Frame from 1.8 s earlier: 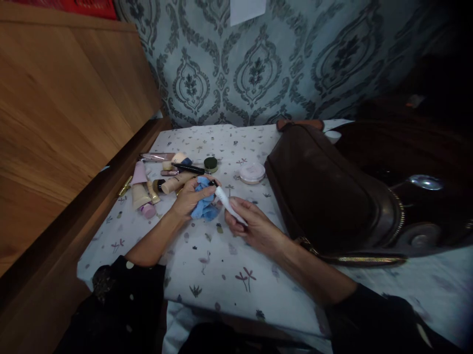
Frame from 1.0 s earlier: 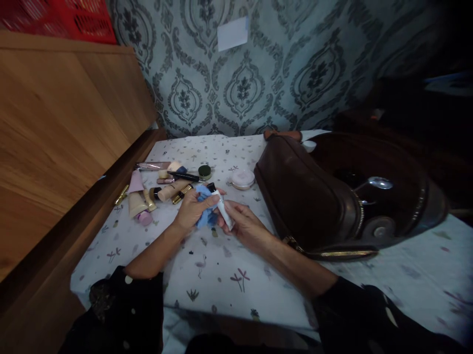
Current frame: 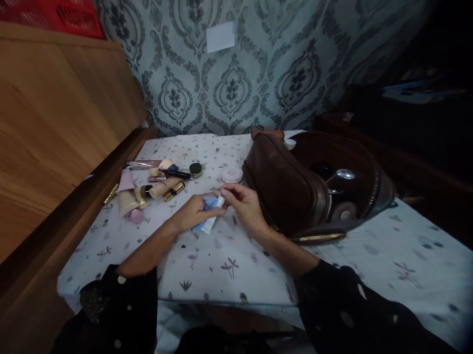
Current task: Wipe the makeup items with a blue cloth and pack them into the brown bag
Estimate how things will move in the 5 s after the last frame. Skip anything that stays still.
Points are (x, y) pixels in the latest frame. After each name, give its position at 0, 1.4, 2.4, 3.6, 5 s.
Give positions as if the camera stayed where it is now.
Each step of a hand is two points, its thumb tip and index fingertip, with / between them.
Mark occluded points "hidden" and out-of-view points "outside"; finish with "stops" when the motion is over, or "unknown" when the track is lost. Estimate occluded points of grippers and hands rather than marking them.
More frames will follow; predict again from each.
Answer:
blue cloth: (205, 210) (288, 187) (289, 197) stops
white tube with black cap: (214, 213) (431, 121) (335, 147) hidden hidden
left hand: (224, 208)/(221, 211) (310, 178)/(324, 168) (293, 189)/(327, 173) (294, 189)/(323, 176) (297, 187)/(320, 176)
right hand: (219, 189)/(219, 190) outside (348, 130)/(344, 128) (327, 164)/(317, 163) (337, 149)/(334, 163)

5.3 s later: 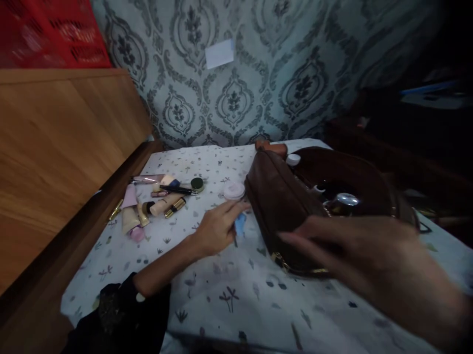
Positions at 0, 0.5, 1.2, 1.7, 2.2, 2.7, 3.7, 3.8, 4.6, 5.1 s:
blue cloth: (239, 224) (162, 191) (212, 217) (220, 207) (199, 212) (198, 216) (194, 222) (200, 221) (197, 236) (197, 238)
black bottle with silver top: (178, 190) (193, 197) (217, 210) (215, 209) (213, 208) (216, 220) (217, 214) (216, 217) (211, 229) (210, 232)
left hand: (233, 220)/(252, 206) (186, 192)/(188, 191) (207, 212)/(211, 203) (215, 216)/(216, 211) (204, 211)/(195, 219) (200, 204)/(204, 199) (200, 202)/(206, 200) (208, 207)/(212, 206) (218, 225)/(216, 223) (219, 228)/(219, 224)

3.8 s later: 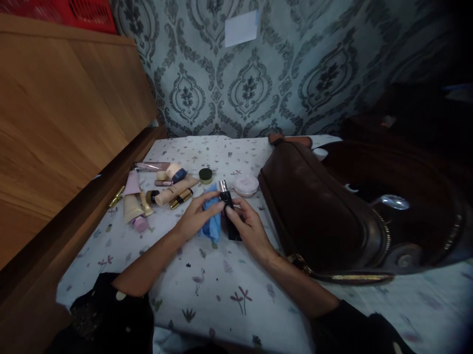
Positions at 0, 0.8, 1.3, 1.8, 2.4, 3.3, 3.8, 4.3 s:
blue cloth: (211, 215) (209, 231) (209, 233) (205, 231) (205, 230) (204, 230) (203, 229) (215, 231)
black bottle with silver top: (228, 211) (223, 224) (222, 227) (219, 226) (218, 226) (215, 231) (215, 228) (223, 228)
left hand: (223, 200)/(225, 199) (234, 221)/(230, 218) (235, 224)/(233, 220) (232, 220)/(227, 217) (232, 223)/(227, 219) (232, 225)/(226, 218) (230, 223)/(224, 213) (231, 216)/(232, 215)
right hand: (224, 208)/(226, 208) (231, 203)/(238, 210) (232, 203)/(232, 200) (236, 200)/(229, 195) (236, 202)/(228, 199) (235, 203)/(227, 199) (229, 206)/(227, 206) (230, 203)/(234, 210)

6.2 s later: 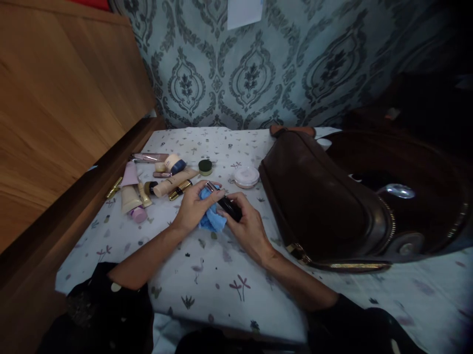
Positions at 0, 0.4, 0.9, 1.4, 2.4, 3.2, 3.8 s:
blue cloth: (212, 212) (211, 206) (207, 200) (204, 206) (203, 205) (212, 207) (210, 210)
left hand: (226, 190)/(221, 187) (214, 183)/(217, 173) (217, 187)/(216, 183) (212, 180)/(215, 187) (211, 178)/(205, 176) (219, 186)/(222, 186) (217, 182)/(212, 199)

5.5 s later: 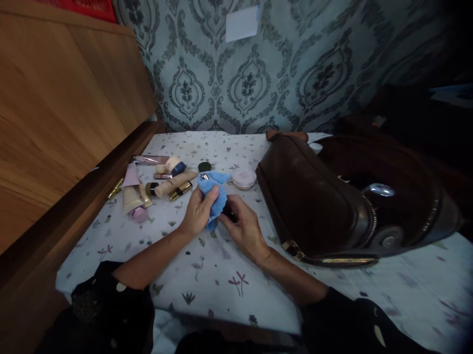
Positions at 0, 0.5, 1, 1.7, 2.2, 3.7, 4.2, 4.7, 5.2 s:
blue cloth: (214, 195) (215, 192) (219, 203) (212, 211) (200, 206) hidden (306, 185) (306, 191) (308, 194)
black bottle with silver top: (225, 206) (220, 203) (215, 216) (228, 198) (224, 196) (409, 151) (458, 127) (354, 150) (341, 153)
left hand: (221, 184)/(220, 193) (221, 186)/(222, 195) (228, 192)/(223, 213) (219, 209)/(209, 211) (207, 205)/(197, 201) unknown
right hand: (217, 213)/(219, 206) (212, 215)/(219, 209) (230, 193)/(226, 188) (246, 189)/(244, 192) (257, 185)/(258, 189) outside/(472, 130) outside (366, 137)/(355, 134) (350, 140)/(343, 139)

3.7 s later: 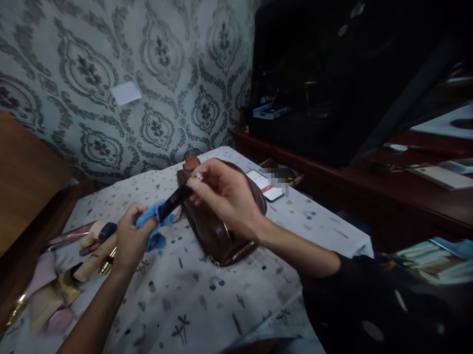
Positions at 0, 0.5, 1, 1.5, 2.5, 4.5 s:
black bottle with silver top: (175, 200) (214, 165) (209, 174) (208, 176) hidden (188, 183)
right hand: (186, 178)/(193, 181) (216, 155)/(220, 151) (210, 165)/(206, 163) (207, 166)/(206, 166) (209, 172)/(208, 171) (178, 278)/(167, 253)

